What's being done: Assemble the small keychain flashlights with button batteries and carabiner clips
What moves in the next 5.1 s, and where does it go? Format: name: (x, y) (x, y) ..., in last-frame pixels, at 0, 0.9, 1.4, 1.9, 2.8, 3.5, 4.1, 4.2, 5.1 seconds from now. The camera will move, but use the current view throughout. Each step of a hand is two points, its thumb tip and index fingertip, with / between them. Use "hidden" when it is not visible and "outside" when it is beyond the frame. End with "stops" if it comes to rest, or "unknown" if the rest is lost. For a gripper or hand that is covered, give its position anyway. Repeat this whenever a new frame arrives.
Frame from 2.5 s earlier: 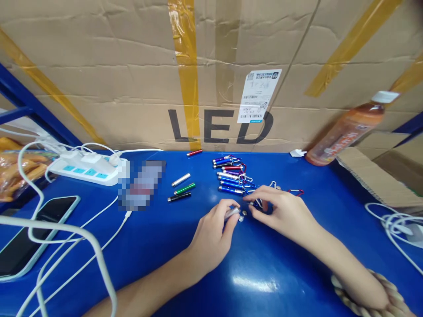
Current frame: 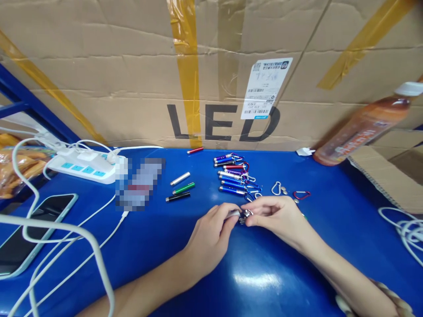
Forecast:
small metal end cap: (246, 213) (247, 219) (245, 215) (243, 219) (241, 212) (246, 222) (245, 216) (244, 213) (242, 213)
left hand: (235, 215)/(243, 215) (236, 218)/(245, 220) (235, 214)/(248, 215) (231, 218)/(232, 228) (233, 211)/(245, 210) (236, 220)/(237, 230) (237, 216)/(239, 219) (237, 214)/(239, 216) (239, 213)/(243, 212)
right hand: (243, 221)/(240, 208) (248, 222)/(246, 214) (250, 219)/(245, 215) (246, 216)/(247, 229) (240, 214)/(244, 214) (244, 222)/(250, 231) (243, 221)/(245, 220) (243, 220)/(243, 217) (246, 213)/(245, 214)

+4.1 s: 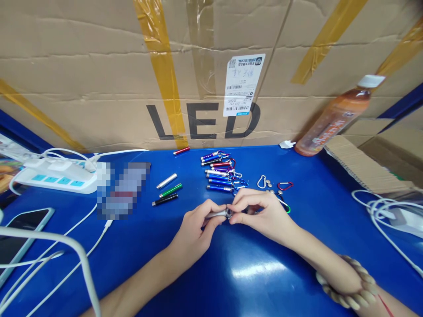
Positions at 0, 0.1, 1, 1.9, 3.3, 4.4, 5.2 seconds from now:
silver flashlight body: (218, 214) (217, 213) (217, 214) (217, 212) (223, 227) (225, 221) (223, 224)
small metal end cap: (229, 213) (227, 211) (226, 211) (227, 211) (234, 227) (230, 221) (231, 224)
left hand: (222, 214)/(224, 217) (221, 212)/(224, 214) (223, 211)/(228, 210) (219, 211)/(229, 209) (226, 226)/(221, 233) (221, 220)/(239, 213) (226, 223)/(237, 226)
right hand: (226, 219)/(228, 218) (226, 218)/(226, 215) (229, 210)/(229, 212) (228, 216)/(227, 208) (238, 226)/(238, 235) (225, 229)/(235, 228) (239, 225)/(236, 234)

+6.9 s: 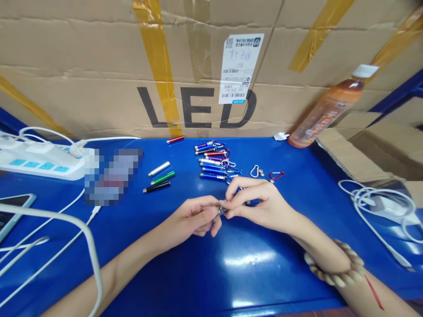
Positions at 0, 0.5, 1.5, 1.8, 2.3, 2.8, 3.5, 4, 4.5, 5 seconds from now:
silver flashlight body: (218, 210) (218, 205) (218, 211) (217, 214) (215, 209) (216, 204) (205, 190) (200, 199) (198, 198) (194, 195)
small metal end cap: (222, 210) (221, 206) (223, 211) (225, 213) (220, 207) (220, 203) (211, 189) (205, 188) (201, 187) (195, 183)
silver carabiner clip: (254, 171) (254, 171) (254, 171) (254, 171) (254, 171) (254, 171) (254, 171) (255, 170) (253, 163) (213, 200)
left hand: (221, 206)/(226, 218) (221, 204)/(228, 209) (220, 209)/(219, 228) (220, 214)/(223, 224) (216, 209)/(213, 216) (214, 206)/(215, 211) (212, 189)/(212, 190) (221, 203)/(207, 206) (217, 196)/(204, 206) (217, 188)/(202, 202)
right hand: (226, 213)/(227, 217) (224, 205)/(221, 204) (228, 208)/(226, 217) (223, 210)/(226, 221) (218, 204)/(223, 215) (220, 203)/(222, 211) (253, 161)/(251, 154) (254, 176)/(254, 178) (253, 172)/(252, 173) (225, 206)/(221, 211)

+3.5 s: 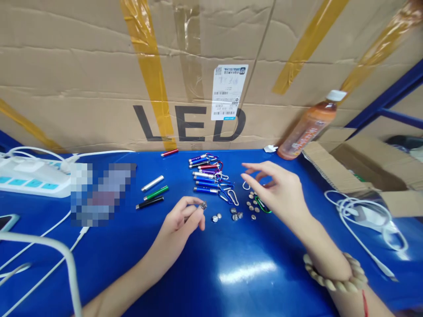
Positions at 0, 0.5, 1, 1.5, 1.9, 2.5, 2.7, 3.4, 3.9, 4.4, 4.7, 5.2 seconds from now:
silver flashlight body: (198, 207) (193, 217) (192, 216) (187, 213) (183, 210) (189, 215) (188, 216) (184, 213) (189, 216) (196, 214) (202, 217) (201, 210)
small metal end cap: (204, 206) (198, 205) (195, 204) (188, 202) (182, 198) (190, 205) (189, 205) (185, 203) (192, 207) (200, 209) (206, 214) (204, 206)
silver carabiner clip: (247, 184) (247, 183) (244, 178) (205, 218) (202, 218) (204, 233) (206, 228) (202, 215) (205, 223) (214, 201) (209, 207) (210, 207)
left hand: (205, 206)/(205, 207) (213, 221)/(200, 223) (210, 214)/(197, 224) (209, 207)/(195, 220) (206, 206)/(190, 216) (209, 214)/(195, 227) (206, 211)/(192, 225) (195, 206)/(187, 219) (199, 211)/(191, 226) (201, 212)/(203, 221) (205, 216)/(208, 231) (202, 210)/(207, 220)
right hand: (243, 177)/(241, 170) (246, 189)/(246, 191) (244, 187)/(243, 188) (217, 224)/(213, 229) (214, 224)/(209, 222) (214, 230)/(207, 229) (211, 231)/(203, 222) (211, 221)/(201, 207) (205, 226)/(201, 221) (219, 206)/(208, 200) (216, 211)/(203, 202) (211, 214)/(200, 193)

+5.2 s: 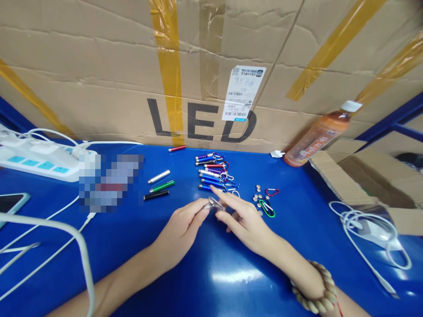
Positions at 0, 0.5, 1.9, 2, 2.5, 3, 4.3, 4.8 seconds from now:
silver flashlight body: (206, 207) (208, 197) (210, 194) stops
small metal end cap: (211, 203) (219, 196) (223, 196) stops
silver carabiner clip: (217, 204) (226, 198) (227, 204) stops
red flashlight body: (176, 149) (176, 149) (176, 149) (176, 149) (180, 149) (182, 150) (219, 208) (220, 208)
silver button battery: hidden hidden hidden hidden hidden hidden (247, 196) (226, 206)
left hand: (208, 207)/(212, 217) (200, 209)/(197, 193) (173, 175)/(177, 169) (177, 174)/(181, 166) (179, 152)/(177, 149) (180, 149)/(180, 150) (218, 212)/(223, 212) (215, 211)/(223, 210)
right hand: (217, 212)/(208, 190) (223, 195)/(217, 193) (269, 171)/(265, 171) (268, 176)/(262, 174) (240, 218)/(230, 210) (254, 199)/(246, 198) (249, 197)/(244, 197) (228, 210)/(227, 210)

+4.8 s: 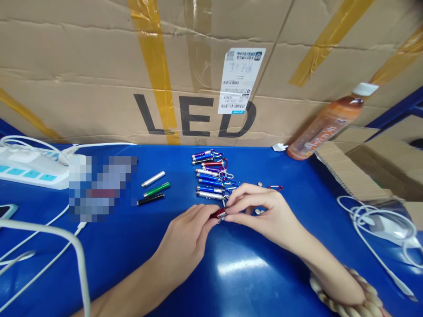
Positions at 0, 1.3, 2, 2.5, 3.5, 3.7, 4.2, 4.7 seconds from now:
red flashlight body: (217, 213) (209, 213) (213, 217) (210, 213) (216, 219) (210, 213) (209, 207) (211, 210)
silver button battery: hidden (252, 182) (219, 216) (216, 209) hidden hidden hidden hidden
silver button battery: hidden hidden hidden hidden (222, 218) (217, 210) hidden hidden
left hand: (213, 217)/(221, 215) (210, 215)/(217, 215) (213, 219)/(220, 217) (211, 216)/(216, 211) (215, 220)/(223, 221) (211, 215)/(218, 212) (211, 212)/(217, 204) (212, 210)/(223, 207)
right hand: (226, 217)/(225, 216) (254, 184)/(252, 183) (220, 217)/(218, 216) (249, 191)/(247, 186) (221, 216)/(218, 204) (222, 208)/(218, 201) (220, 212)/(218, 210) (224, 211)/(217, 203)

